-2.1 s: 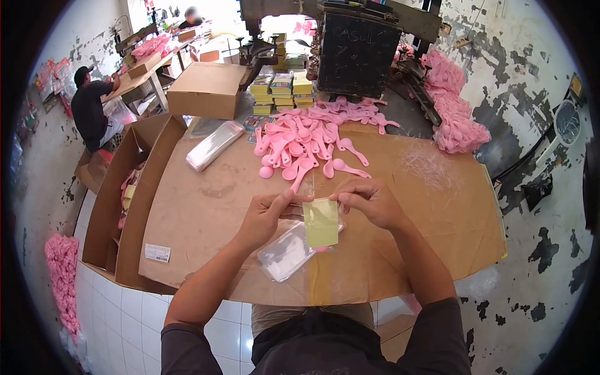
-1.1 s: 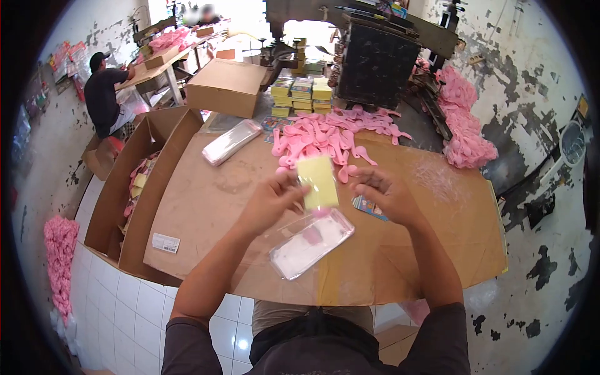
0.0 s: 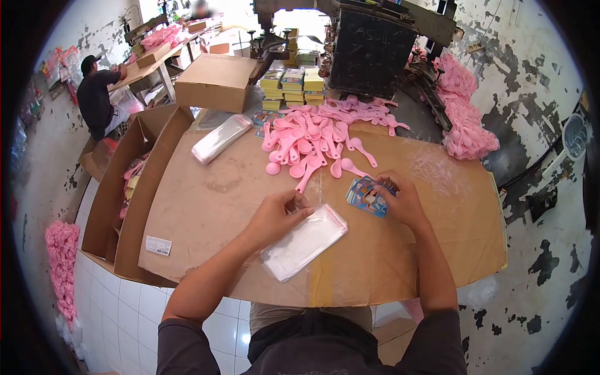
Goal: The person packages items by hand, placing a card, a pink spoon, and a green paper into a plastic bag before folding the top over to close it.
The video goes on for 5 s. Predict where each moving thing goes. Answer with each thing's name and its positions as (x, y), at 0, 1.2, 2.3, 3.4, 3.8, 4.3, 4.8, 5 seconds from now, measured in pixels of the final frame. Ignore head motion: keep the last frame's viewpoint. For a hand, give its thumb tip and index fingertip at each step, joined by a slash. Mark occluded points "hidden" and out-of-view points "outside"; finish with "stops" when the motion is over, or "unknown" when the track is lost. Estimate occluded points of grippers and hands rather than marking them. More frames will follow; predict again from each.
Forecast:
blue picture card with green back: (369, 194) (332, 225) (307, 223) (322, 212) (318, 241) (322, 243) (321, 226) (322, 227)
clear plastic bag: (304, 241) (302, 246) (294, 235) (311, 218) (311, 241) (318, 241) (318, 225) (321, 227)
pink plastic spoon: (354, 169) (354, 169) (340, 192) (327, 203) (322, 232) (316, 262) (318, 248) (320, 248)
left hand: (311, 212)/(305, 210) (325, 224)/(329, 205) (314, 205)/(318, 195) (318, 223)/(325, 194) (313, 215)/(318, 188) (317, 219)/(322, 192) (313, 201)/(318, 184) (312, 202)/(319, 186)
right hand: (374, 190)/(375, 179) (341, 207)/(337, 196) (367, 183)/(360, 180) (339, 200)/(334, 189) (330, 200)/(326, 186) (380, 164)/(378, 169) (428, 175)/(429, 158) (343, 218)/(337, 199)

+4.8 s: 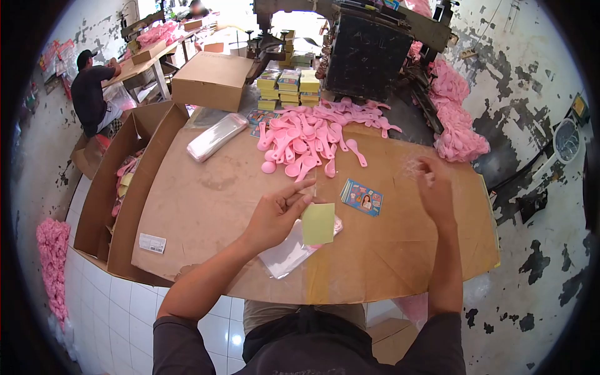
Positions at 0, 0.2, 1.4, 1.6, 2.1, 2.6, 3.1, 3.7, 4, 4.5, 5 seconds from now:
blue picture card with green back: (318, 223) (319, 224) (326, 224) (326, 222) (317, 196) hidden hidden hidden hidden hidden hidden
clear plastic bag: (318, 220) (319, 223) (326, 226) (326, 225) (318, 199) hidden hidden hidden hidden hidden hidden
pink plastic spoon: (315, 245) (316, 245) (323, 247) (323, 247) (332, 224) hidden hidden hidden hidden hidden hidden
blue picture card with green back: (363, 198) (363, 198) (363, 198) (363, 198) (363, 198) (362, 199) (368, 193) (342, 214) (338, 222) (356, 191) (339, 208)
clear plastic bag: hidden hidden (294, 249) (294, 249) (294, 249) (294, 249) (308, 236) (306, 240) (302, 230) (310, 228) (311, 234)
left hand: (310, 199)/(315, 182) (310, 199)/(316, 184) (310, 205)/(319, 198) (310, 206)/(319, 198) (297, 195)/(302, 186) (290, 193)/(285, 182) (310, 218)/(304, 205) (306, 213)/(309, 207) (298, 197)/(298, 197) (311, 204)/(313, 208) (319, 217)/(318, 215)
right hand: (420, 175)/(421, 159) (340, 215)/(334, 197) (347, 207)/(340, 204) (346, 205)/(338, 197) (348, 190)/(341, 183) (366, 196)/(368, 184) (370, 190)/(373, 183) (338, 223)/(335, 213) (338, 229)/(330, 220) (355, 197)/(353, 178) (341, 202)/(337, 192)

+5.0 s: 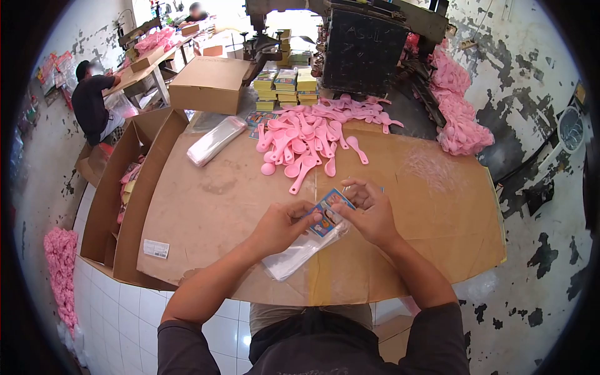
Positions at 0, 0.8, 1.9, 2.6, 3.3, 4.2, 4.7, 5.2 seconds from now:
blue picture card with green back: (330, 212) (301, 218) (311, 229) (320, 236) (302, 238) (303, 233) (312, 228) (323, 222)
clear plastic bag: (302, 239) (281, 235) (284, 258) (307, 249) (276, 250) (286, 245) (320, 237) (337, 223)
pink plastic spoon: (356, 148) (349, 178) (313, 222) hidden hidden (303, 254) (306, 248) (314, 246)
left hand: (318, 218)/(318, 216) (307, 201)/(311, 195) (313, 214)/(319, 192) (314, 214)/(322, 197) (305, 206)/(311, 188) (305, 200)/(310, 184) (302, 196)/(306, 186) (306, 200)/(310, 195)
right hand: (340, 203)/(335, 192) (372, 163)/(368, 164) (329, 215)/(327, 209) (330, 197)/(327, 188) (318, 199)/(316, 188) (447, 173)/(450, 157) (319, 214)/(311, 194) (328, 202)/(322, 197)

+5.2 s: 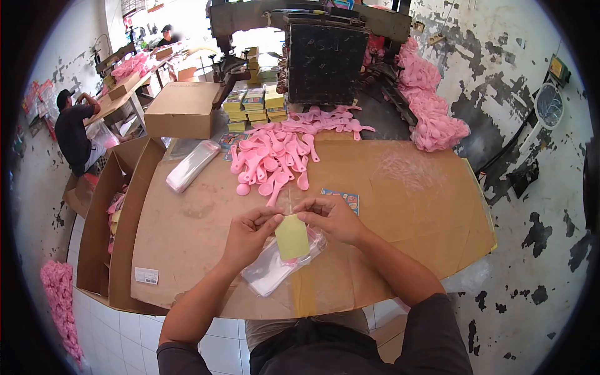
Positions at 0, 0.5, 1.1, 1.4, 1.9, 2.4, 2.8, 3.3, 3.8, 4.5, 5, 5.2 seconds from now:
blue picture card with green back: (292, 237) (296, 233) (296, 236) (292, 228) (184, 154) hidden hidden hidden hidden hidden hidden hidden
clear plastic bag: (292, 239) (296, 236) (297, 239) (293, 232) (186, 157) hidden hidden hidden hidden hidden hidden hidden
pink plastic spoon: (291, 260) (293, 257) (294, 261) (289, 254) (202, 169) hidden hidden hidden hidden hidden hidden hidden
blue picture card with green back: (342, 200) (342, 200) (342, 200) (342, 200) (342, 200) (335, 206) (314, 199) (310, 206) (296, 233) (267, 241) (261, 240) (265, 245)
clear plastic bag: hidden (269, 267) (269, 267) (269, 267) (269, 267) (274, 260) (271, 255) (263, 244) (267, 257) (250, 254) (239, 256) (246, 261)
pink plastic spoon: (303, 179) (303, 179) (303, 179) (303, 179) (303, 179) (303, 179) (303, 179) (303, 179) (303, 179) (302, 183) (303, 208) (299, 221)
left hand: (278, 217)/(283, 212) (273, 222)/(282, 212) (280, 221)/(286, 213) (275, 217)/(279, 204) (177, 173)/(184, 166) (284, 235)/(275, 220) (277, 232)/(275, 226) (280, 218)/(280, 207) (293, 235)/(294, 216) (280, 222)/(282, 211) (278, 220)/(280, 204) (282, 225)/(286, 211)
right hand: (300, 216)/(294, 212) (308, 211)/(300, 210) (307, 217)/(300, 213) (303, 230)/(295, 212) (326, 197)/(322, 182) (343, 200)/(343, 190) (326, 197)/(323, 191) (316, 199)/(312, 190) (301, 223)/(295, 211) (306, 185)/(300, 176) (311, 207)/(308, 203) (306, 216)/(302, 211)

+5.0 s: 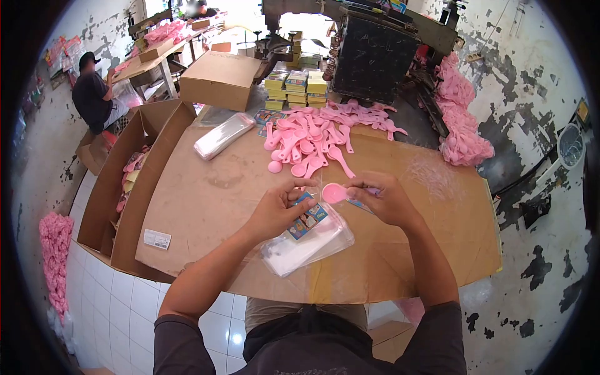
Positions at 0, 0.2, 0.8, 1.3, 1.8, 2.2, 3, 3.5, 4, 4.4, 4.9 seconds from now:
blue picture card with green back: (305, 217) (307, 223) (310, 230) (310, 228) (333, 206) (322, 234) (315, 244) (312, 247) (314, 229) (322, 223) (328, 214)
clear plastic bag: (293, 228) (299, 233) (305, 235) (305, 238) (325, 211) (317, 233) (313, 241) (309, 245) (310, 226) (330, 222) (334, 213)
pink plastic spoon: (341, 193) (336, 205) (321, 224) (308, 237) (331, 195) hidden hidden hidden hidden (314, 246) (319, 238)
left hand: (314, 202)/(317, 186) (317, 207)/(321, 194) (320, 212)/(325, 210) (318, 210)/(323, 214) (314, 207)/(320, 179) (319, 206)/(326, 191) (322, 216)/(325, 191) (325, 221)/(328, 191) (312, 196)/(315, 176) (311, 194)/(312, 178) (311, 196)/(316, 190)
right hand: (350, 194)/(346, 189) (345, 201)/(340, 197) (325, 199)/(313, 191) (330, 216)/(317, 213) (337, 188)/(334, 179) (332, 181)/(333, 170) (348, 196)/(350, 187) (332, 198)/(335, 190) (449, 182)/(452, 172) (330, 216)/(323, 191) (337, 196)/(331, 190)

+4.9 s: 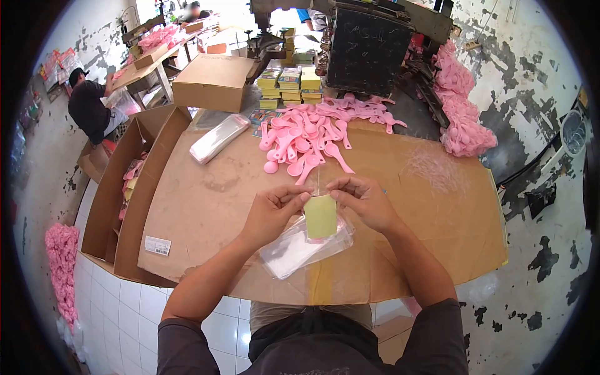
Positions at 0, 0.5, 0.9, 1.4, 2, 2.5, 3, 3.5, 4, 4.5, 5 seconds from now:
blue picture card with green back: (321, 217) (322, 218) (322, 216) (314, 191) hidden hidden hidden hidden hidden hidden hidden
clear plastic bag: (321, 218) (322, 220) (322, 219) (314, 194) hidden hidden hidden hidden hidden hidden hidden
pink plastic spoon: (316, 239) (317, 243) (318, 243) (313, 222) hidden hidden hidden hidden hidden hidden hidden
blue picture card with green back: hidden hidden hidden hidden (366, 194) (365, 189) (345, 199) (341, 189) (338, 193) (331, 214) (302, 215)
clear plastic bag: hidden (299, 250) (299, 250) (299, 250) (301, 242) (302, 238) (298, 232) (298, 238) (297, 241) (296, 243) (290, 230)
left hand: (305, 197)/(311, 190) (296, 191)/(308, 191) (306, 200)/(311, 191) (299, 200)/(303, 189) (311, 223)/(300, 202) (304, 214)/(302, 207) (304, 198)/(308, 202) (311, 206)/(313, 209) (313, 214)/(314, 214) (314, 218)/(315, 215) (305, 200)/(309, 200)
right hand: (333, 196)/(327, 189) (343, 195)/(336, 194) (335, 201)/(330, 186) (338, 194)/(330, 175) (374, 193)/(375, 179) (371, 181)/(372, 172) (354, 193)/(351, 186) (355, 195)/(354, 178) (360, 192)/(356, 179) (351, 203)/(342, 190) (331, 166)/(333, 167)

